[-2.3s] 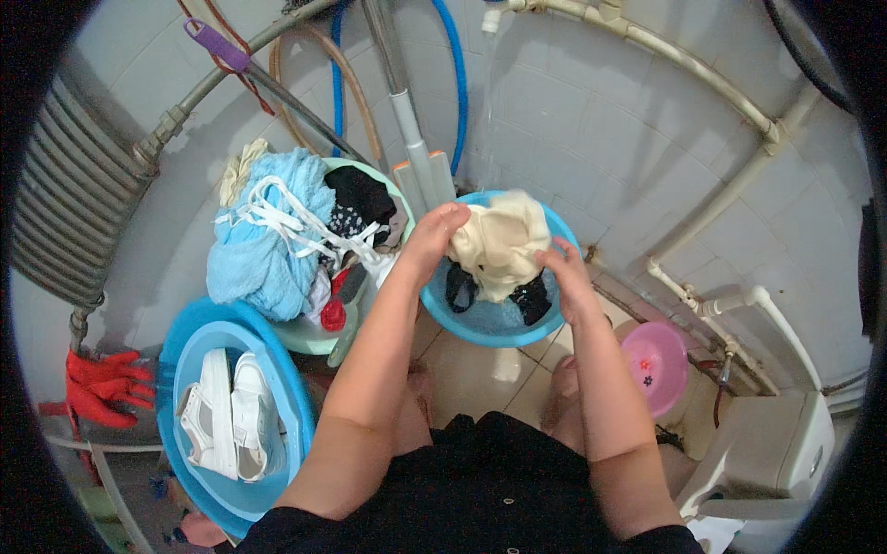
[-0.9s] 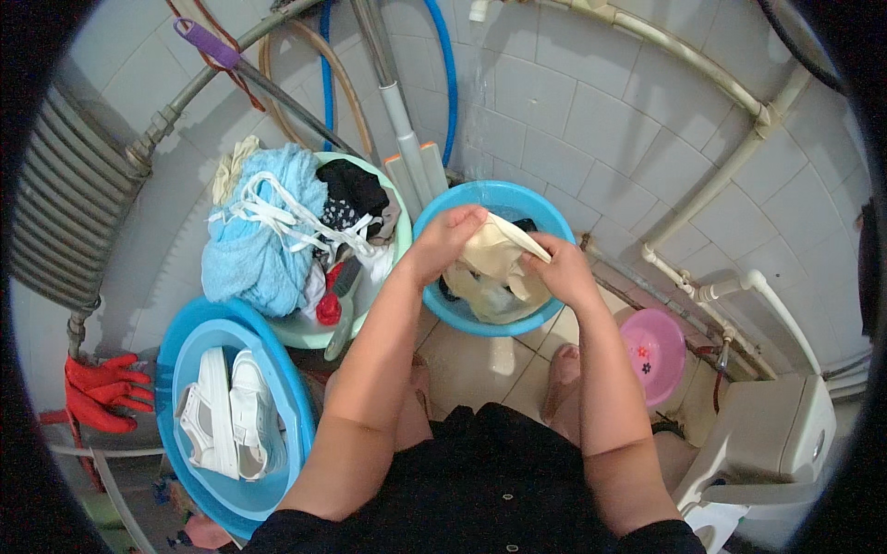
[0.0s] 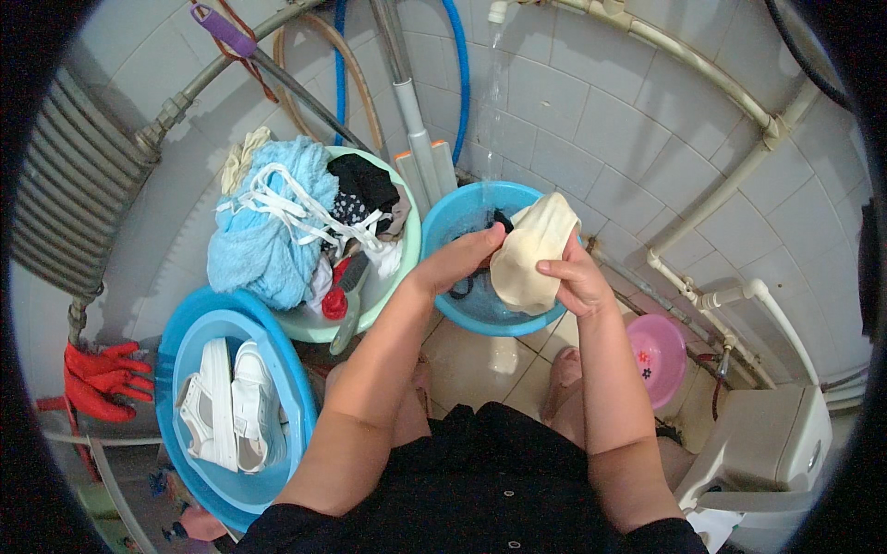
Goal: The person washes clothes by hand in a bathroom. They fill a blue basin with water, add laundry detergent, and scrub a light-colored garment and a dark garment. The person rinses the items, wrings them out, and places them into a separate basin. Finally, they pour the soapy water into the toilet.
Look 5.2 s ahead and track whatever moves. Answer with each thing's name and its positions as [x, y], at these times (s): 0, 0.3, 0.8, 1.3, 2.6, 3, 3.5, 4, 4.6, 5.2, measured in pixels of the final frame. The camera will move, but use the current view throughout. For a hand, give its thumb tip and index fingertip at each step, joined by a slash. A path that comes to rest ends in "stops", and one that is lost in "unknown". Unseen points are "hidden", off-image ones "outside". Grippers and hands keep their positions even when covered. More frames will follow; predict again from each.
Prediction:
cream-colored garment: [534, 253] [522, 251] [514, 264] [523, 256] [512, 281] [522, 261] [528, 259] [516, 253] [509, 272] [500, 283]
left hand: [502, 226]/[520, 243] [501, 228]/[518, 224] [509, 245]/[507, 227] [493, 223]/[499, 218] [516, 234]/[525, 224] [501, 246]/[506, 239] [503, 227]/[517, 218] [499, 230]/[476, 191] [475, 250]/[454, 211] [484, 275]/[474, 267]
right hand: [540, 267]/[542, 210] [544, 261]/[551, 210] [541, 240]/[537, 223] [550, 232]/[546, 218] [545, 239]/[520, 242] [560, 242]/[536, 224] [555, 241]/[553, 206] [530, 241]/[542, 218] [531, 249]/[522, 239] [539, 262]/[542, 251]

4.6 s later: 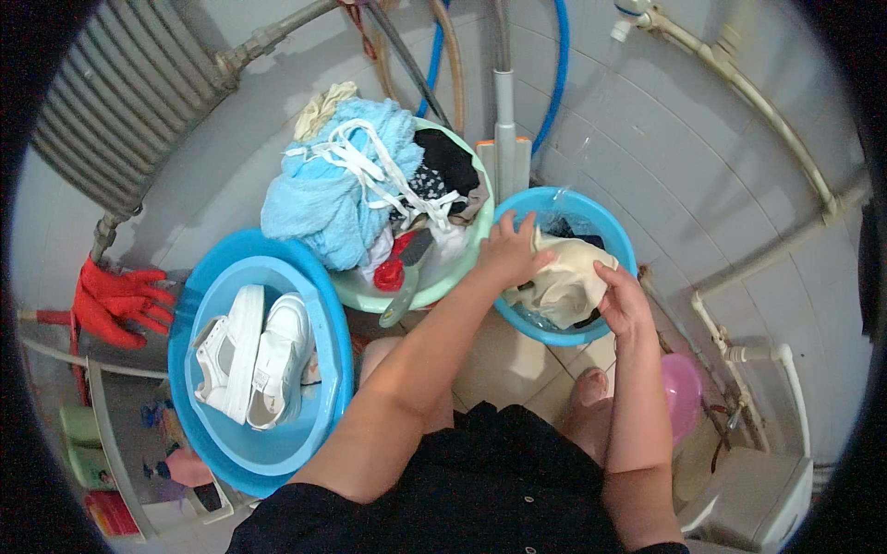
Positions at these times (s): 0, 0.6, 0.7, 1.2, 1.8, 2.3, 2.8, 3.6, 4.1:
cream-colored garment: [568, 281] [550, 289] [544, 290] [553, 287] [560, 243] [579, 216] [600, 259] [506, 198] [236, 305]
left hand: [538, 252]/[525, 209] [536, 278]/[527, 268] [527, 273]/[514, 263] [543, 264]/[536, 258] [544, 224]/[546, 218] [573, 230]/[572, 207] [546, 296]/[541, 237] [464, 273]/[420, 211] [173, 523]/[169, 514]
right hand: [596, 264]/[588, 252] [595, 278]/[599, 267] [594, 271]/[597, 259] [649, 70]/[655, 29] [607, 0]/outside [602, 209]/[617, 205] [618, 247]/[607, 229] [516, 183]/[498, 174] [226, 279]/[221, 270]

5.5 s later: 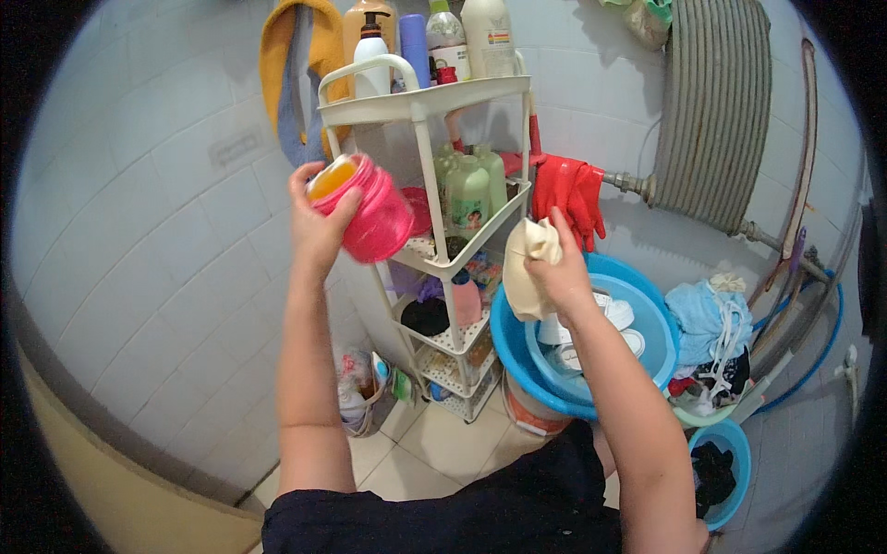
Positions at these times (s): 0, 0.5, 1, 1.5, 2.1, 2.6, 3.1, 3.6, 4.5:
cream-colored garment: [528, 266] [633, 297] [751, 423] [722, 473] [722, 483] [724, 479] [732, 507] [731, 512] [740, 497]
pink plastic jar: [364, 211] [604, 319] [726, 388] [716, 399] stops
yellow soap bar: [331, 179] [602, 294] [732, 379] [718, 400] [715, 405] [736, 372] [723, 462] [680, 499] [741, 491]
left hand: [357, 190]/[322, 167] [610, 328]/[599, 261] [729, 397]/[739, 356] [710, 409]/[724, 389] [710, 398]/[717, 393] [737, 372]/[735, 361] [726, 461]/[725, 451] [676, 493]/[680, 492] [737, 497]/[755, 480]
right hand: [528, 260]/[550, 210] [627, 299]/[637, 276] [752, 424]/[766, 407] [725, 473]/[738, 469] [726, 482]/[737, 480] [735, 478]/[739, 477] [745, 507]/[748, 508] [745, 513]/[745, 513] [744, 496]/[745, 482]

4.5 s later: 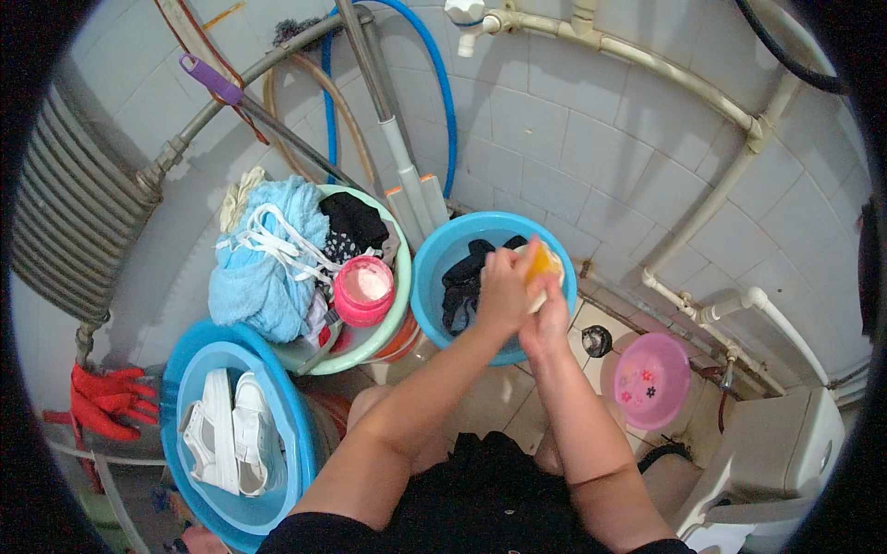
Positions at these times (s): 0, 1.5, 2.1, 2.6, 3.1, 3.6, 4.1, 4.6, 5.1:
cream-colored garment: [546, 277] [529, 296] [512, 290] [503, 296] [495, 290] [512, 286] [512, 286] [499, 294] [499, 250]
yellow soap bar: [539, 263] [521, 247] [495, 243] [487, 242] [375, 246] [352, 239] [379, 274] [368, 278] [368, 278]
left hand: [544, 277]/[536, 243] [534, 266]/[505, 219] [510, 270]/[481, 232] [506, 267]/[469, 229] [362, 265]/[371, 233] [363, 268]/[362, 251] [366, 268]/[382, 244] [460, 251]/[450, 223] [493, 247]/[495, 232]
right hand: [550, 273]/[529, 260] [550, 277]/[513, 260] [533, 270]/[499, 255] [524, 277]/[494, 263] [533, 266]/[499, 254] [549, 261]/[517, 246] [551, 261]/[516, 246] [537, 256]/[499, 253] [503, 285]/[512, 268]

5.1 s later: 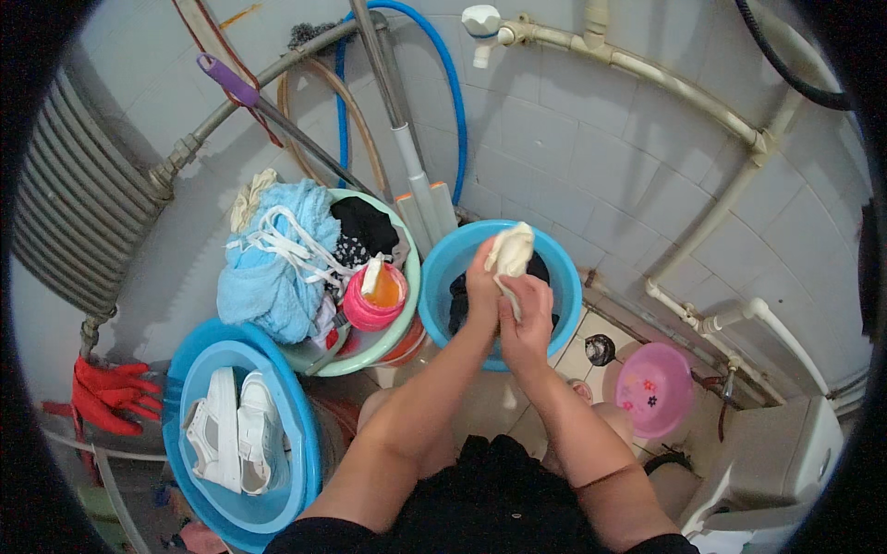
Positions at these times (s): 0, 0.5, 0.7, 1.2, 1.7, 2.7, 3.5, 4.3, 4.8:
cream-colored garment: [510, 258] [527, 294] [502, 280] [497, 281] [515, 297] [510, 293] [528, 301] [520, 277] [514, 307]
left hand: [504, 255]/[506, 240] [521, 274]/[528, 277] [484, 248]/[499, 245] [484, 241]/[510, 255] [486, 259]/[507, 268] [510, 261]/[517, 279] [509, 265]/[529, 273] [510, 255]/[526, 268] [508, 265]/[518, 278]
right hand: [513, 293]/[522, 275] [540, 262]/[538, 267] [537, 269]/[514, 271] [483, 309]/[490, 298] [530, 274]/[527, 277] [518, 276]/[524, 278] [520, 283]/[525, 293] [504, 299]/[516, 305] [530, 274]/[529, 289]

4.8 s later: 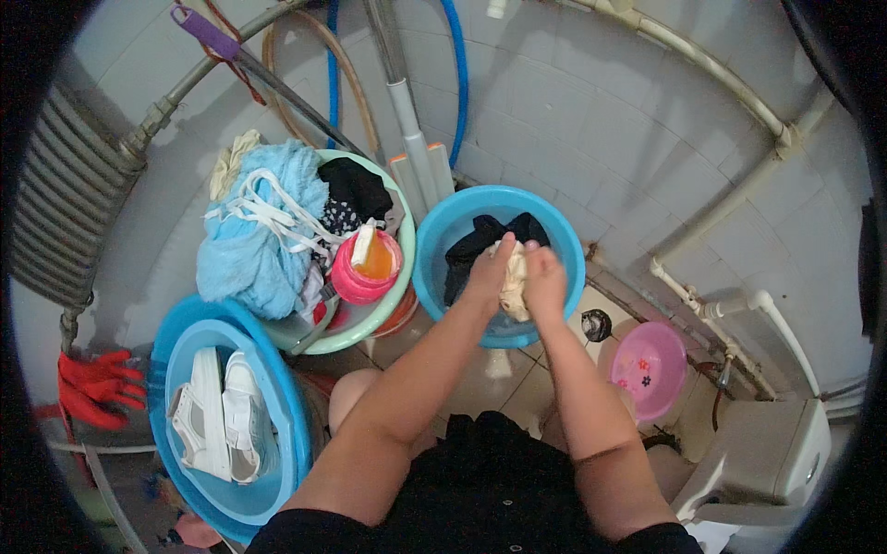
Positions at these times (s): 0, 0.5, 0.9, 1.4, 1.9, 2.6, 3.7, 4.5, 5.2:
cream-colored garment: [514, 281] [517, 301] [518, 275] [506, 248] [519, 283] [510, 288] [515, 284] [520, 272] [530, 258]
left hand: [509, 236]/[519, 250] [495, 307]/[502, 297] [512, 265]/[518, 259] [507, 216]/[509, 225] [514, 257]/[504, 255] [505, 272]/[509, 265] [506, 267]/[504, 260] [517, 249]/[533, 237] [518, 246]/[515, 251]
right hand: [532, 247]/[530, 263] [534, 261]/[534, 256] [543, 258]/[523, 265] [510, 258]/[511, 252] [526, 257]/[531, 257] [538, 258]/[528, 265] [531, 253]/[530, 251] [551, 246]/[521, 251] [523, 250]/[528, 243]

